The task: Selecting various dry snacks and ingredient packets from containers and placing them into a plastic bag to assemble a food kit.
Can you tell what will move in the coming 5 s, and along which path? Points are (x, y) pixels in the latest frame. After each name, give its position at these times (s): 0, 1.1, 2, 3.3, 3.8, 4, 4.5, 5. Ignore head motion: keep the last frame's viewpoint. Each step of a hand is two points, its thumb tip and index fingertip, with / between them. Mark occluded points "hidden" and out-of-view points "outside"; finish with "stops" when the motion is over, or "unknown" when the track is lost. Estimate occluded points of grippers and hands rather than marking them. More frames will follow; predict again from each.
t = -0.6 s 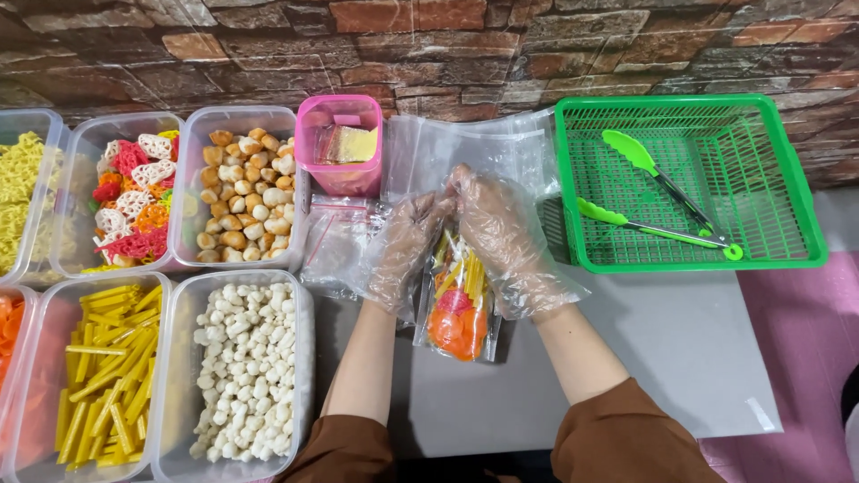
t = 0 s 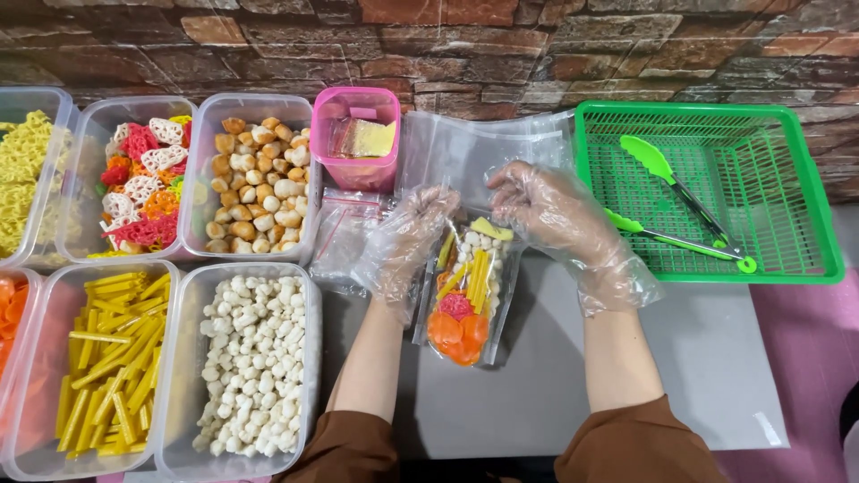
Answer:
clear zip pouch filled with colorful snacks: (470, 284) (476, 281) (476, 282) (480, 262) (480, 259) (481, 263) (481, 263) (487, 254)
left hand: (451, 195)/(451, 215) (465, 189)/(460, 209) (468, 188)/(466, 201) (451, 187)/(454, 195) (445, 186)/(440, 191) (457, 187)/(462, 195) (448, 195)/(446, 197) (464, 197)/(460, 197)
right hand: (500, 216)/(490, 193) (513, 217)/(505, 183) (529, 211)/(515, 187) (529, 192)/(525, 177) (513, 172)/(519, 151) (490, 192)/(482, 168) (474, 181)/(472, 179) (488, 175)/(490, 173)

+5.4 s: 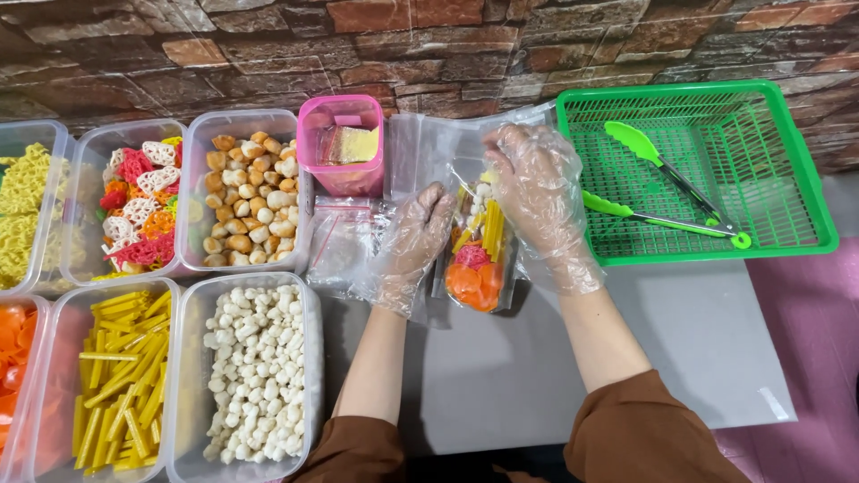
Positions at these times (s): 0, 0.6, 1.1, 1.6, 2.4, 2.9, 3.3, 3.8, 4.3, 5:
clear zip pouch filled with colorful snacks: (479, 236) (451, 205) (458, 207) (470, 189) (488, 167) (489, 179) (484, 174) (486, 191) (473, 187) (472, 200)
left hand: (449, 200)/(445, 213) (413, 183)/(406, 178) (419, 183)/(412, 186) (453, 188)/(447, 190) (472, 242)/(450, 171) (464, 228)/(478, 193) (461, 225)/(477, 191) (457, 220)/(466, 195) (442, 191)/(441, 168) (430, 192)/(432, 184)
right hand: (487, 149)/(488, 139) (483, 154)/(482, 151) (483, 143)/(477, 158) (499, 124)/(495, 130) (509, 267)/(509, 132) (505, 243)/(501, 141) (522, 219)/(494, 160) (512, 231)/(509, 147) (499, 168)/(516, 128) (499, 169)/(507, 176)

